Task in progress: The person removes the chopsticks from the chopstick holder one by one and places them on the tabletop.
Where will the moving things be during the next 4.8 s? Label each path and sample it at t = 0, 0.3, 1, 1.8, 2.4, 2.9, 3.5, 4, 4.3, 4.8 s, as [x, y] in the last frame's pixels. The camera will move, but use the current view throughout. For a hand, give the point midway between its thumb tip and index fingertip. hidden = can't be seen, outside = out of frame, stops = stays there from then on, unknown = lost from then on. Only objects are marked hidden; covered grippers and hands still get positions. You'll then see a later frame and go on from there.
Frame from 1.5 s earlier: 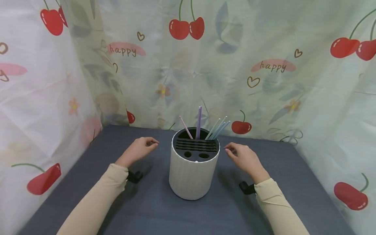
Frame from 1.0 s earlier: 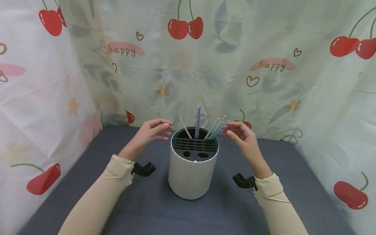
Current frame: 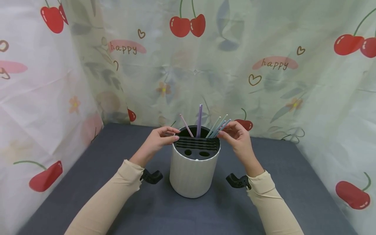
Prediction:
blue chopstick: [219, 129] [220, 129] [239, 108] [226, 170] [223, 178] stops
pale green chopstick: [213, 127] [213, 127] [213, 127] [213, 127] [213, 127] [213, 127] [213, 127] [218, 128] [243, 105] [243, 144]
right hand: [220, 130] [220, 131] [248, 98] [223, 145] [219, 155] [219, 155] [228, 122] [222, 127] [253, 92] [241, 118]

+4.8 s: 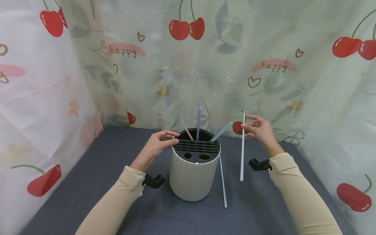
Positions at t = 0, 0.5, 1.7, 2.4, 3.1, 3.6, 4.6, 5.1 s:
pale green chopstick: [243, 146] [234, 180] stops
pale green chopstick: [221, 131] [221, 131] [221, 131] [221, 131] [222, 127] [229, 150] [239, 181] [238, 181]
right hand: [241, 120] [227, 156] [227, 156] [228, 126] [223, 125] unknown

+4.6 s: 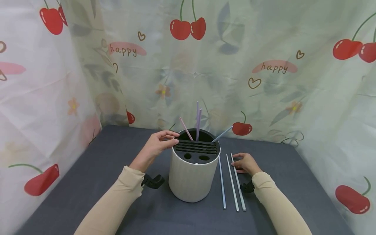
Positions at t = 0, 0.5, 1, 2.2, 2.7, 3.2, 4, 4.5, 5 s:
blue chopstick: [222, 134] [222, 134] [222, 134] [222, 134] [239, 119] [245, 141] [229, 180] stops
right hand: [231, 158] [230, 159] [230, 159] [219, 136] [246, 112] [249, 118] [224, 157] [223, 159] [223, 159]

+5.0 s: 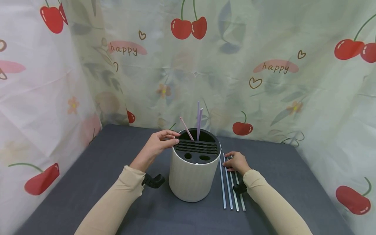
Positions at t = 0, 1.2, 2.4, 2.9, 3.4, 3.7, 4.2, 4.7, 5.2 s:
pink chopstick: [200, 125] [200, 125] [241, 96] [250, 138] [244, 177] [243, 181] stops
right hand: [223, 159] [214, 117] [249, 81] [247, 114] [237, 154] [236, 159] [235, 160] [235, 160] [236, 148]

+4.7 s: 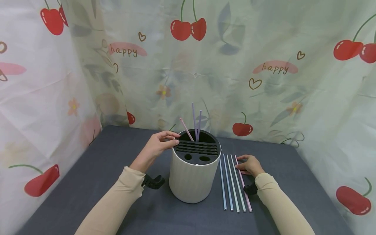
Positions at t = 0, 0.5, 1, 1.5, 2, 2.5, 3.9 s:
purple chopstick: [200, 126] [200, 126] [200, 126] [199, 126] [206, 120] [255, 106] [254, 184]
right hand: [235, 161] [236, 148] [220, 112] [199, 127] [207, 116] [263, 86] [244, 163]

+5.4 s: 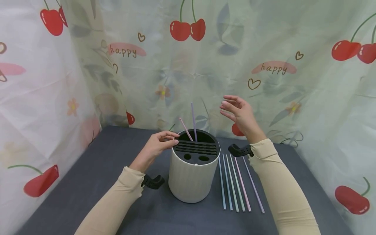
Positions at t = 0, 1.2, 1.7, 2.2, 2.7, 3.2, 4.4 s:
purple chopstick: [194, 122] [199, 119] [253, 101] [263, 167] [260, 184] stops
right hand: [222, 101] [199, 105] [261, 79] [253, 140] [249, 159] [246, 161] [245, 142]

